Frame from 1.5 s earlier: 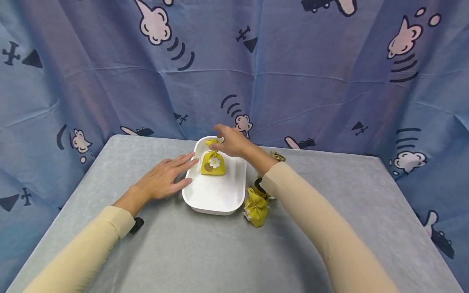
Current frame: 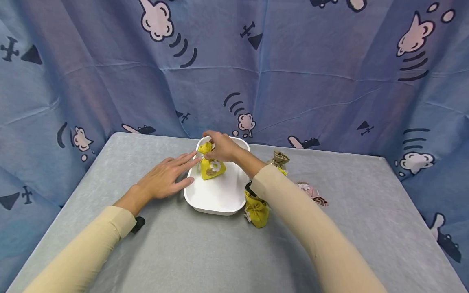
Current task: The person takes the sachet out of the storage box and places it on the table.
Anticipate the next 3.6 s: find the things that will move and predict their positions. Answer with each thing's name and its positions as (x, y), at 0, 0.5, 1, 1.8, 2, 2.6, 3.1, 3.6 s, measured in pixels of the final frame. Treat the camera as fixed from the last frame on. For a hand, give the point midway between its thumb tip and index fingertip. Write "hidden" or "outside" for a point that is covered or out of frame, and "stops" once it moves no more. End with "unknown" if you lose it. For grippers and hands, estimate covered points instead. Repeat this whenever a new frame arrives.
yellow drawstring sachet with white flower: (211, 164) (208, 163) (209, 162) (229, 155) (243, 157) (273, 180) (289, 198) (290, 211)
right hand: (211, 147) (212, 143) (213, 140) (237, 134) (253, 135) (288, 157) (305, 174) (303, 191)

